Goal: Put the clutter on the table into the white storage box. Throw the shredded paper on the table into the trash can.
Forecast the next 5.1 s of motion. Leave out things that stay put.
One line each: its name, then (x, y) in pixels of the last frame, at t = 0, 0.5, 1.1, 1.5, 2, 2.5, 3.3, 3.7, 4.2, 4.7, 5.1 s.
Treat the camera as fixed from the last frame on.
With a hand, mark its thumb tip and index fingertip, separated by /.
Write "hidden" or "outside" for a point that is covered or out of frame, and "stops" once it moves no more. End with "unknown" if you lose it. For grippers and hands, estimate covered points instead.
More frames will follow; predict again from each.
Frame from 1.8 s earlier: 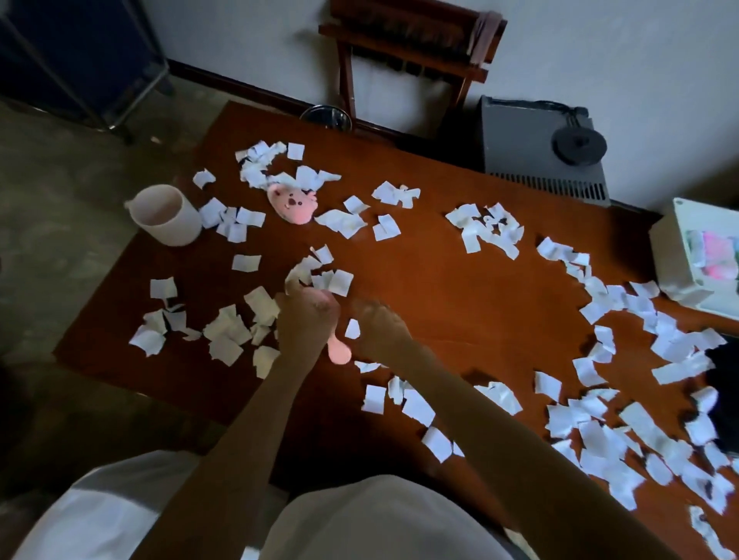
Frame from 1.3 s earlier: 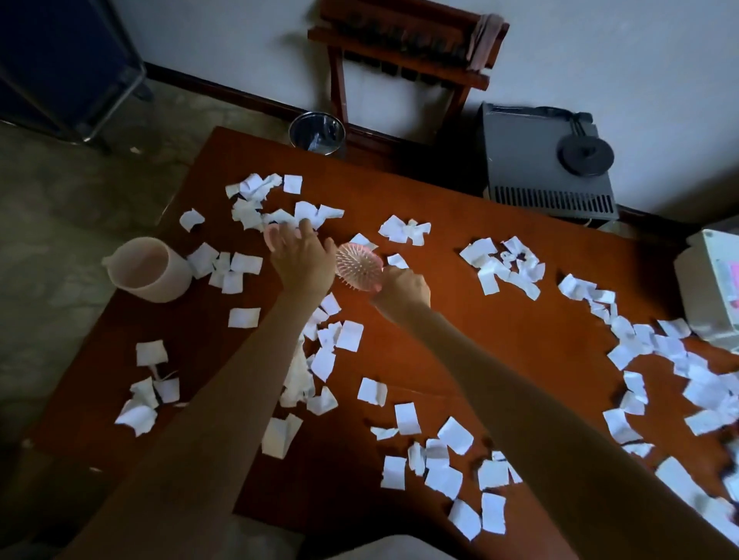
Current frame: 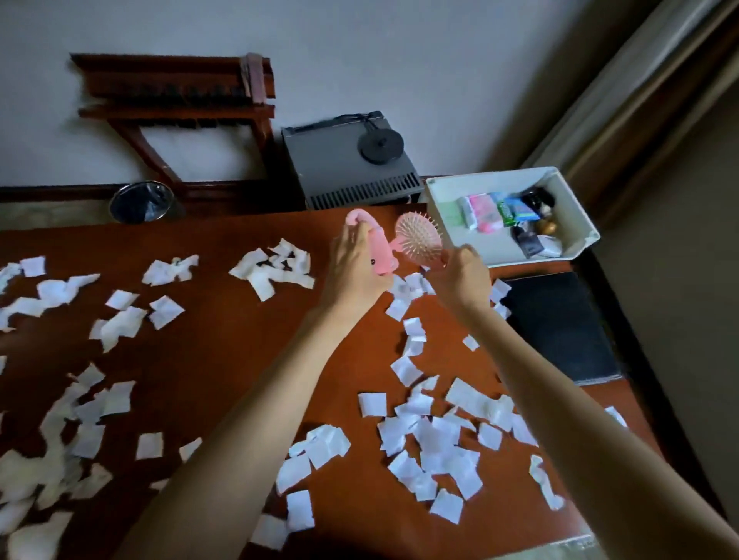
pink hairbrush: (423, 242) (496, 233) (488, 251) (489, 253) (482, 254) (495, 248) stops
pink plush toy: (374, 242) (476, 204) (470, 222) (481, 209) (483, 225) (476, 225) stops
handful of white paper scraps: (436, 453) (436, 453) (436, 453) (436, 453) (436, 453) (436, 453) (436, 453) (445, 428) (466, 432) (472, 421) (473, 415)
handful of white paper scraps: (570, 425) (570, 425) (570, 425) (570, 425) (570, 425) (570, 425) (570, 425) (557, 429) (529, 437) (524, 419) (529, 401)
left hand: (391, 265)/(375, 225) (492, 218)/(474, 181) (479, 236)/(467, 203) (497, 213)/(464, 195) (476, 201)/(465, 217) (486, 203)/(477, 193) (485, 470)/(457, 431) (482, 450)/(458, 415) (485, 451)/(468, 419) (513, 427)/(483, 410) (482, 430)/(465, 410)
right hand: (437, 265)/(443, 266) (527, 232)/(515, 231) (518, 237)/(505, 230) (518, 237)/(505, 230) (512, 245)/(500, 241) (536, 243)/(518, 236) (561, 456)/(566, 423) (541, 450)/(555, 409) (521, 462)/(518, 416) (528, 437)/(523, 410) (536, 413)/(534, 393)

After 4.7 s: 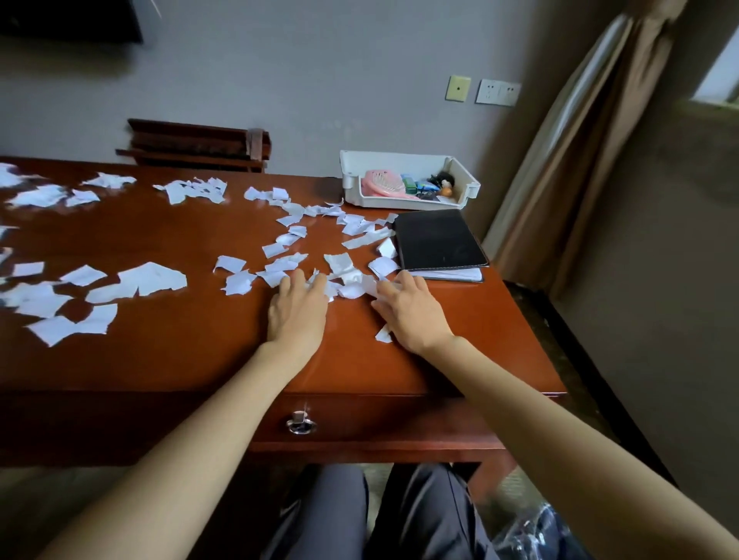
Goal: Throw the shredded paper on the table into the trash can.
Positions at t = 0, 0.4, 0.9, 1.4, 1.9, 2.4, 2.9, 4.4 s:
handful of white paper scraps: (320, 284) (315, 265) (360, 232) (610, 360) (594, 498) (565, 547) outside outside
handful of white paper scraps: (375, 285) (383, 272) (439, 237) (671, 374) (633, 534) outside outside outside
left hand: (359, 286)/(336, 280) (318, 271)/(309, 261) (370, 229)/(355, 222) (643, 366)/(636, 361) (627, 496)/(618, 496) (596, 526)/(591, 528) (576, 536)/(583, 526) (377, 294)/(375, 275)
right hand: (374, 297)/(377, 281) (388, 280)/(390, 267) (447, 247)/(454, 261) (688, 386)/(708, 413) (667, 550)/(657, 553) outside outside/(592, 547) (446, 318)/(439, 307)

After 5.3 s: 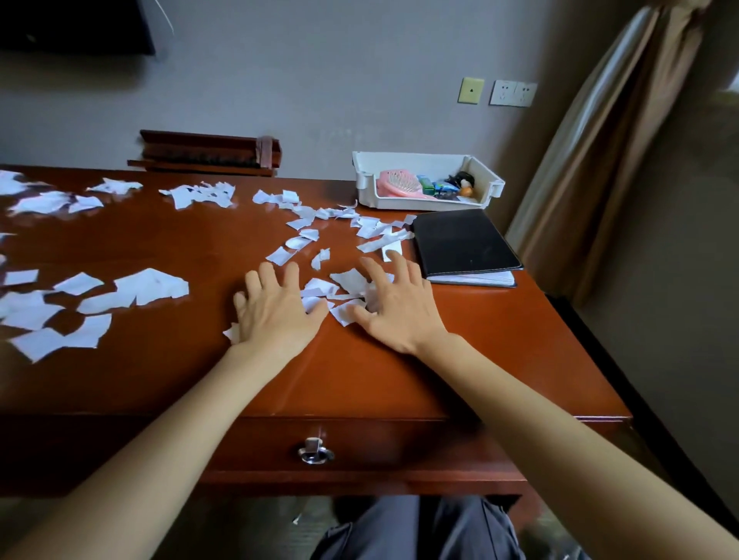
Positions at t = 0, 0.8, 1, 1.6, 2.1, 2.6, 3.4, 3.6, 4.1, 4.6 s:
small bunch of white paper scraps: (309, 294) (326, 264) (336, 243) (598, 284) (715, 499) outside outside outside outside hidden
small bunch of white paper scraps: (360, 291) (386, 263) (392, 257) (626, 307) outside outside outside outside outside hidden
left hand: (322, 292)/(291, 260) (316, 263)/(312, 254) (328, 244)/(322, 233) (613, 290)/(591, 296) outside/(735, 508) (667, 559)/(651, 558) outside/(638, 551) (652, 546)/(656, 525) outside (397, 316)/(396, 298)

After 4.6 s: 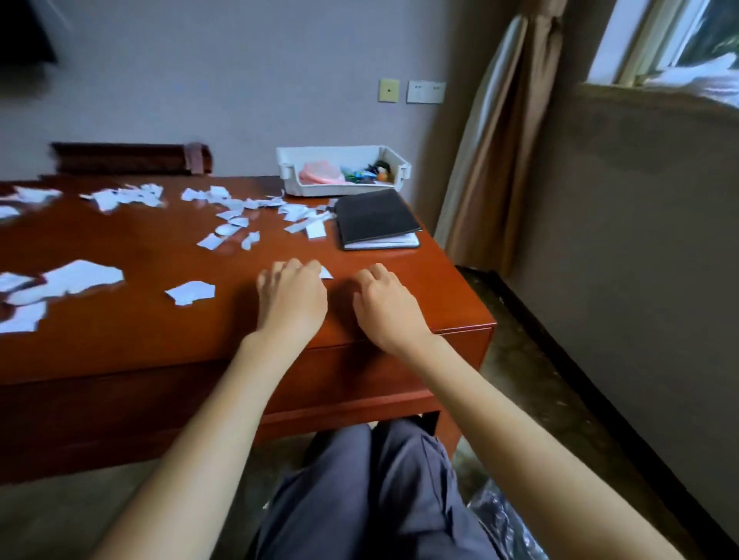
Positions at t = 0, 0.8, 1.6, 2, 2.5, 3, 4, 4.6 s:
few torn white paper pieces: (227, 234) (240, 235) (242, 259) (209, 279) (287, 249) (516, 273) (554, 496) (537, 523)
few torn white paper pieces: (311, 225) (294, 220) (277, 241) (297, 235) (326, 227) (551, 251) (586, 491) (567, 511)
left hand: (311, 270)/(313, 259) (253, 238)/(233, 207) (253, 247)/(234, 220) (243, 238)/(231, 230) (276, 217)/(270, 240) (523, 235)/(505, 251) (567, 455)/(560, 459) (544, 474)/(545, 479)
right hand: (361, 287)/(358, 279) (271, 238)/(293, 202) (262, 249)/(273, 226) (270, 240)/(277, 238) (323, 221)/(331, 221) (543, 248)/(550, 265) (599, 492)/(596, 493) (571, 507)/(575, 506)

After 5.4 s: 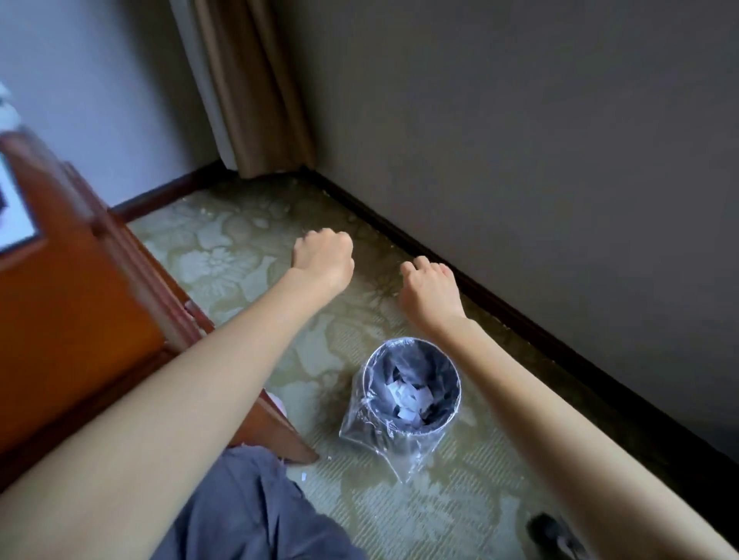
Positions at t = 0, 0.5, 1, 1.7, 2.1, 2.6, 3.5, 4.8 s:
left hand: (341, 246)/(335, 240) outside outside outside outside outside outside outside
right hand: (417, 281)/(409, 276) outside/(14, 276) outside outside outside outside outside outside

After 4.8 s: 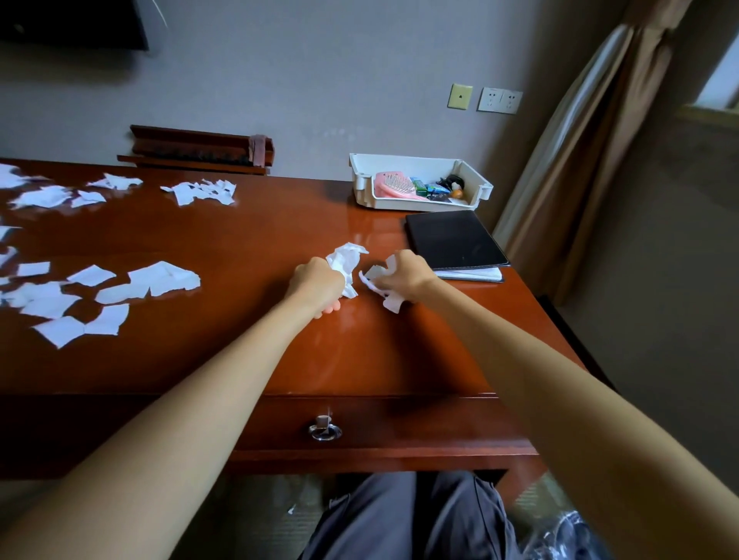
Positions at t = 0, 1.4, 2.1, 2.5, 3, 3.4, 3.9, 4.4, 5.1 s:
wad of torn white paper: (343, 264) (680, 438) (610, 557) outside outside outside outside hidden hidden
wad of torn white paper: (382, 283) (719, 477) outside outside outside outside outside hidden hidden
single white paper scrap: hidden hidden hidden hidden hidden hidden (389, 311) (353, 301) (209, 282)
left hand: (325, 281)/(328, 294) (688, 460)/(698, 473) (617, 539)/(610, 541) (604, 559)/(597, 536) (608, 549)/(615, 516) (669, 449)/(662, 444) (546, 297)/(543, 291) (290, 316)/(297, 300) (85, 281)/(58, 258)
right hand: (373, 278)/(391, 281) outside/(736, 458) outside outside outside (725, 490)/(717, 481) (626, 335)/(611, 310) (342, 319)/(343, 300) (109, 291)/(114, 262)

